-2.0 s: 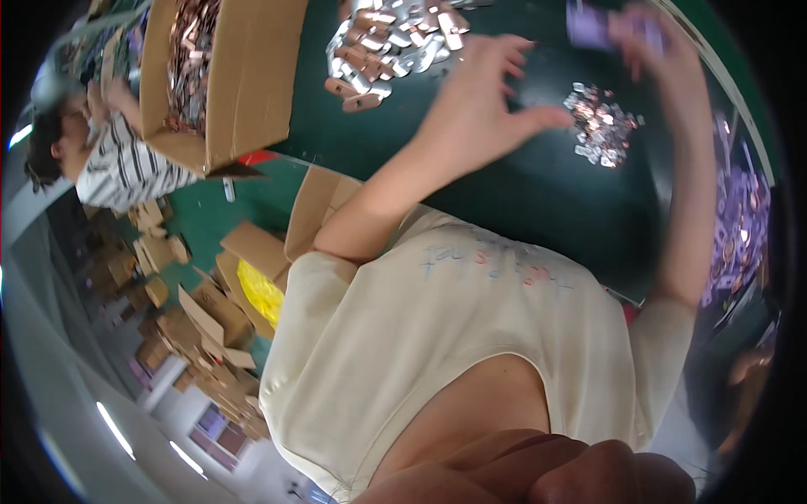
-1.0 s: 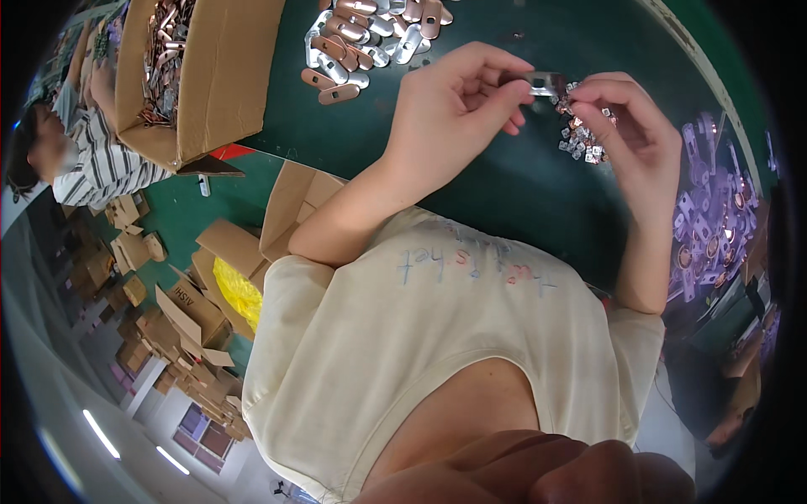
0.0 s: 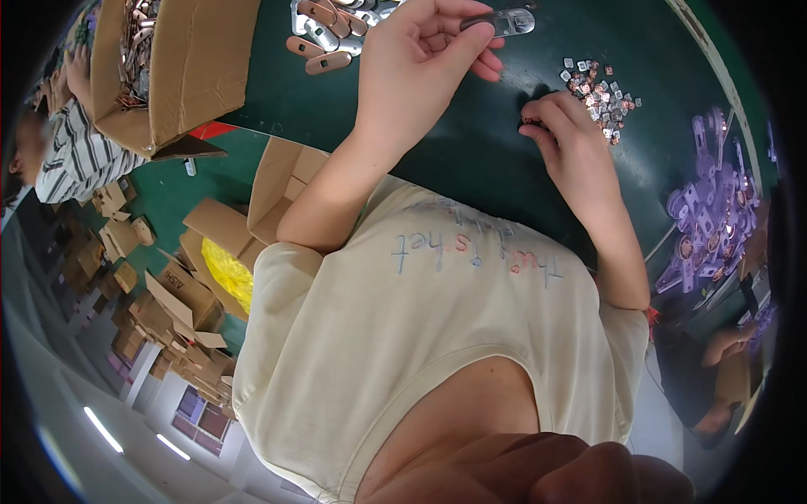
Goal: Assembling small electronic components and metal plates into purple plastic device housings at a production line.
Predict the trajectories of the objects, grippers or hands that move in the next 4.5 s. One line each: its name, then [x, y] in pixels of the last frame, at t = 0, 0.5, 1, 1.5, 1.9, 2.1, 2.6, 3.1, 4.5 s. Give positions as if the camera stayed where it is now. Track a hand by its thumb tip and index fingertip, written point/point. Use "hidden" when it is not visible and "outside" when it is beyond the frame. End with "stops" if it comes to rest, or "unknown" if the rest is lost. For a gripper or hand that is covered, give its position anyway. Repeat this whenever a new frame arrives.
oval metal plate: [499, 24] [533, 53] [570, 106] [580, 104] [566, 94] [554, 82] [558, 69] [595, 97] hidden
small square metallic button: [526, 122] [608, 128] [608, 115] [615, 109] [597, 102] [581, 85] [583, 74] [620, 110] hidden
purple plastic housing: hidden hidden hidden hidden [700, 125] [693, 141] [706, 142] [659, 153] [609, 117]
left hand: [484, 27]/[485, 13] [518, 60]/[522, 39] [566, 115]/[574, 89] [567, 120]/[582, 85] [556, 114]/[566, 73] [543, 95]/[551, 60] [543, 85]/[553, 50] [579, 113]/[592, 72] [575, 91]/[569, 68]
right hand: [534, 129]/[532, 111] [613, 134]/[595, 110] [605, 133]/[611, 112] [610, 121]/[609, 88] [686, 138]/[699, 114] [695, 170]/[711, 158] [688, 144]/[701, 117] [655, 175]/[680, 143] [597, 122]/[623, 102]

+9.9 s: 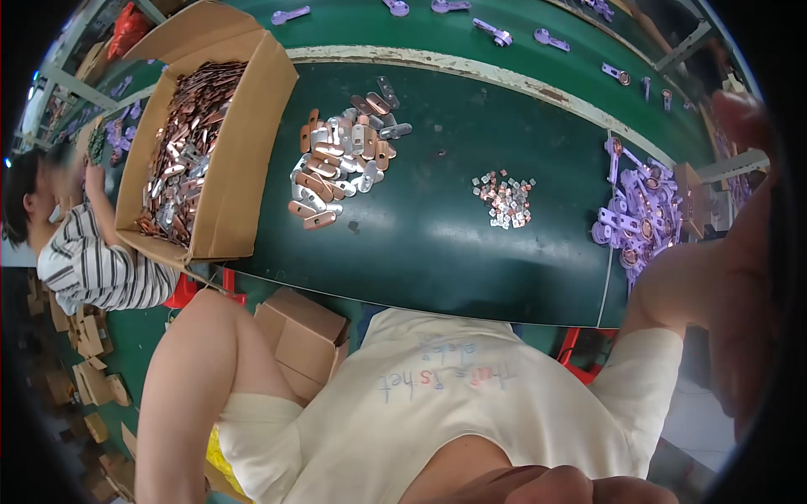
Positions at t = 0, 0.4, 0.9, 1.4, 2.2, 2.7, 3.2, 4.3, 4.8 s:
purple plastic housing: [493, 33] [493, 33] [483, 30] [590, 144] hidden hidden hidden hidden hidden
purple plastic housing: [615, 73] [615, 73] [615, 73] [615, 73] [615, 73] hidden hidden [558, 37] [602, 92]
oval metal plate: hidden hidden hidden hidden [423, 135] [484, 156] [491, 171] [483, 162] [480, 162]
small square metallic button: hidden hidden hidden hidden hidden [517, 171] [519, 180] [487, 161] [484, 160]
right hand: [673, 197]/[657, 145] outside [474, 47]/[482, 31] [606, 159]/[606, 145] [501, 194]/[502, 186] [525, 171]/[513, 161] [525, 188]/[516, 169] [555, 43]/[563, 30] [587, 81]/[570, 67]

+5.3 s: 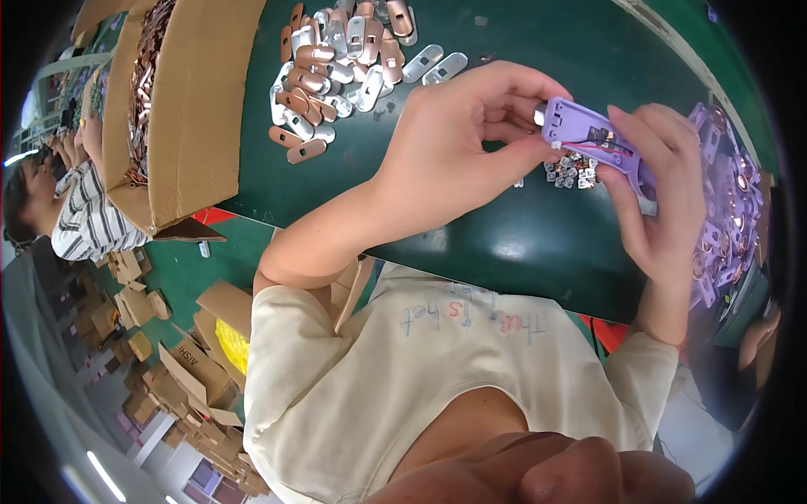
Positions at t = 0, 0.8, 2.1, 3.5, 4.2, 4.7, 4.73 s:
oval metal plate: hidden hidden [518, 55] [529, 80] [551, 109] [569, 135] [569, 133]
small square metallic button: hidden hidden [570, 81] [535, 81] [557, 108] [574, 131] [575, 132]
purple plastic housing: hidden hidden hidden [688, 113] [595, 148] [624, 138] [637, 118]
left hand: [541, 142]/[556, 91] [544, 128]/[543, 106] [513, 70]/[510, 49] [528, 92]/[520, 68] [556, 160]/[570, 120] [569, 163]/[573, 122] [563, 157]/[567, 117]
right hand: [607, 168]/[624, 118] [575, 147]/[593, 121] [584, 84]/[578, 70] [671, 117]/[694, 113] [600, 168]/[607, 129] [621, 161]/[632, 116] [640, 143]/[634, 111]

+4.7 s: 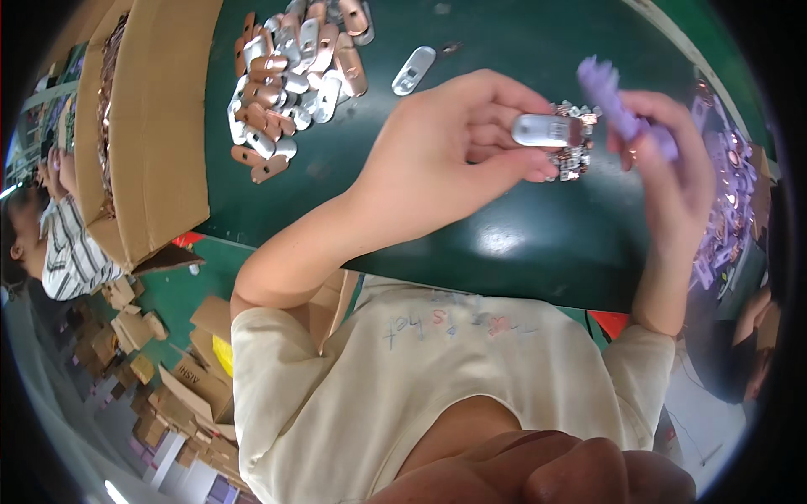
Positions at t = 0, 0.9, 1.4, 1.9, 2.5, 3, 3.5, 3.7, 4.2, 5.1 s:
oval metal plate: [549, 131] [531, 120] [532, 91] hidden hidden hidden hidden hidden hidden hidden
small square metallic button: [556, 130] [538, 121] [540, 90] hidden hidden hidden hidden hidden hidden hidden
purple plastic housing: hidden hidden [708, 82] [578, 147] [572, 149] [551, 32] hidden hidden hidden hidden
oval metal plate: hidden hidden hidden hidden hidden hidden hidden [466, 41] [501, 67] [503, 81]
small square metallic button: hidden hidden hidden hidden hidden hidden [483, 119] [492, 120] [568, 90] [515, 79]
left hand: [543, 159]/[546, 113] [525, 138]/[526, 105] [528, 111]/[527, 71] [529, 152]/[545, 111] [539, 148]/[542, 121] [508, 76]/[472, 44] [413, 45]/[416, 19] [455, 28]/[456, 23] [518, 92]/[531, 50] [501, 90]/[508, 76]
right hand: [628, 137]/[620, 101] [678, 75]/[691, 72] [719, 131]/[694, 55] [583, 166]/[606, 119] [573, 165]/[589, 129] [550, 48]/[557, 24] [522, 71]/[518, 55] [505, 123]/[506, 113] [575, 103]/[576, 76] [584, 108]/[580, 87]

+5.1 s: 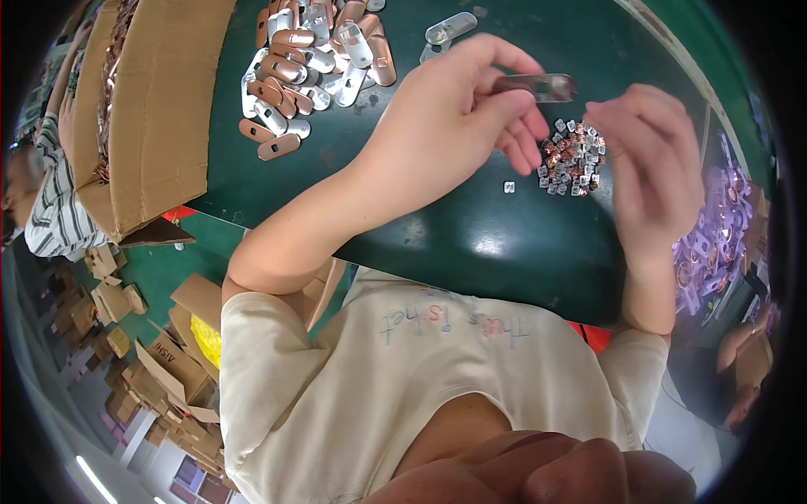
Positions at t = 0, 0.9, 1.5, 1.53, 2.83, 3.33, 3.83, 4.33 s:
oval metal plate: [535, 88] [543, 81] [592, 143] [592, 152] hidden hidden hidden hidden
small square metallic button: [545, 88] [548, 84] [593, 142] [593, 148] hidden hidden hidden hidden
purple plastic housing: hidden hidden [727, 186] [711, 191] [562, 103] hidden hidden hidden
oval metal plate: hidden hidden hidden hidden hidden [426, 21] [482, 72] [575, 152]
small square metallic button: hidden hidden hidden hidden hidden [514, 131] [519, 132] [588, 147]
left hand: [532, 97]/[540, 84] [529, 98]/[536, 60] [570, 166]/[578, 109] [572, 171]/[580, 113] [519, 102]/[497, 76] [439, 28]/[436, 15] [463, 72]/[460, 53] [547, 167]/[566, 123]
right hand: [608, 127]/[610, 107] [583, 142]/[604, 114] [731, 213]/[710, 157] [710, 218]/[706, 159] [562, 94]/[576, 77] [550, 77]/[549, 65] [533, 145]/[530, 130] [598, 154]/[610, 128]

